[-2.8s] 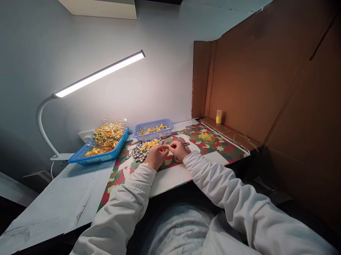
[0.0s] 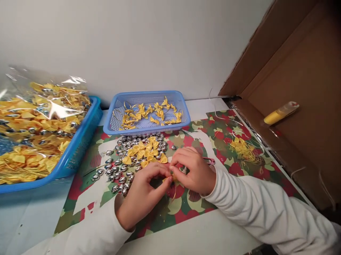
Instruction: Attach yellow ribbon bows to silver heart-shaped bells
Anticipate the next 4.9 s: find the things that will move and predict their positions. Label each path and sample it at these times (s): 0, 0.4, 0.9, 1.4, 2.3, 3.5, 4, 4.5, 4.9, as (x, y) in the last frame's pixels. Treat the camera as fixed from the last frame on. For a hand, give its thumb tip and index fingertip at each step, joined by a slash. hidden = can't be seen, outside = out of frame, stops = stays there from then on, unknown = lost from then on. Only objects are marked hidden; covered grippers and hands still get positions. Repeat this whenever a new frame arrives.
yellow ribbon bow with cord loop and silver bell: (173, 178) (163, 179) (165, 179) (169, 180) (165, 179) (164, 182) (163, 181) stops
right hand: (171, 166)/(173, 171) (170, 170)/(170, 176) (173, 171)/(176, 177) (175, 173)/(178, 179) (174, 171)/(175, 178) (171, 173)/(175, 180) (171, 174)/(174, 181) (170, 174)/(171, 178) (171, 173)/(175, 179)

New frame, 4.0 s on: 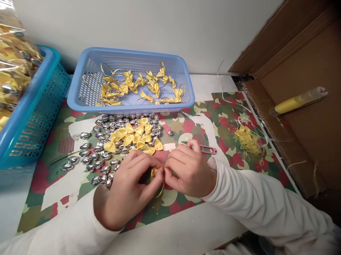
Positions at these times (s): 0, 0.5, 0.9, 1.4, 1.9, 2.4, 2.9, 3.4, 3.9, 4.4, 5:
right hand: (166, 165)/(170, 171) (165, 165)/(167, 168) (166, 164)/(171, 169) (167, 163)/(171, 170) (167, 162)/(171, 169) (166, 162)/(167, 166) (165, 165)/(165, 164) (166, 162)/(167, 166) (165, 160)/(163, 159) (165, 165)/(163, 168) (166, 163)/(164, 171)

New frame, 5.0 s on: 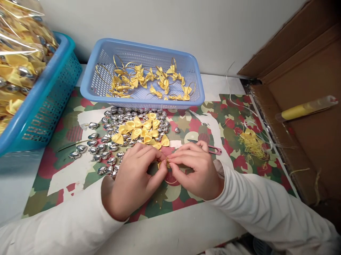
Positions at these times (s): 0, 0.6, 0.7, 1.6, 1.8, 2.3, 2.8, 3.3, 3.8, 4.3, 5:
right hand: (171, 159)/(169, 166) (171, 162)/(167, 166) (171, 162)/(167, 166) (172, 160)/(167, 164) (172, 160)/(166, 164) (170, 159)/(166, 164) (173, 158)/(167, 163) (171, 156)/(169, 160) (170, 157)/(170, 162) (170, 155)/(170, 160) (169, 154)/(171, 159)

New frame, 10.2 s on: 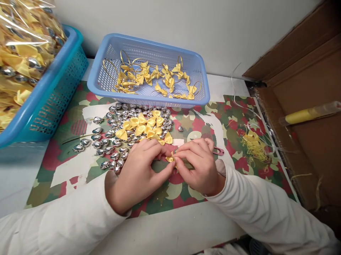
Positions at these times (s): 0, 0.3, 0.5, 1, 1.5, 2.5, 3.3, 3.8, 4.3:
left hand: (173, 159)/(169, 161) (173, 158)/(174, 157) (173, 158)/(174, 158) (172, 161)/(171, 159) (175, 161)/(176, 163) (174, 158)/(173, 161) (174, 159)/(171, 165) (176, 161)/(175, 164) (174, 159)/(172, 165)
right hand: (177, 154)/(175, 161) (176, 156)/(173, 161) (176, 157)/(173, 161) (177, 159)/(173, 163) (178, 162)/(172, 164) (183, 157)/(178, 162) (185, 154)/(178, 159) stops

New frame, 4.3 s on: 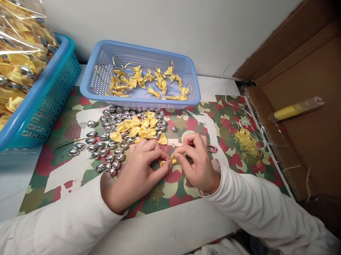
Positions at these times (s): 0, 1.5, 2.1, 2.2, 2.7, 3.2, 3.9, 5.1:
yellow ribbon bow with cord loop and silver bell: (169, 162) (168, 159) (168, 160) (168, 161) (169, 160) (168, 159) (174, 169) (171, 161)
pink thread snips: (210, 148) (194, 142) (185, 153) (185, 153) (189, 146) (187, 135) (193, 134) (193, 134)
left hand: (169, 158)/(167, 165) (167, 153)/(167, 161) (168, 155)/(167, 162) (168, 154)/(167, 163) (168, 154)/(167, 163) (166, 163)/(170, 151) (167, 153)/(167, 148) (176, 163)/(165, 167)
right hand: (178, 151)/(174, 156) (198, 144)/(197, 146) (186, 156)/(190, 159) (186, 156)/(190, 159) (190, 148)/(193, 152) (186, 143)/(185, 137) (182, 168)/(172, 169) (181, 160)/(179, 164)

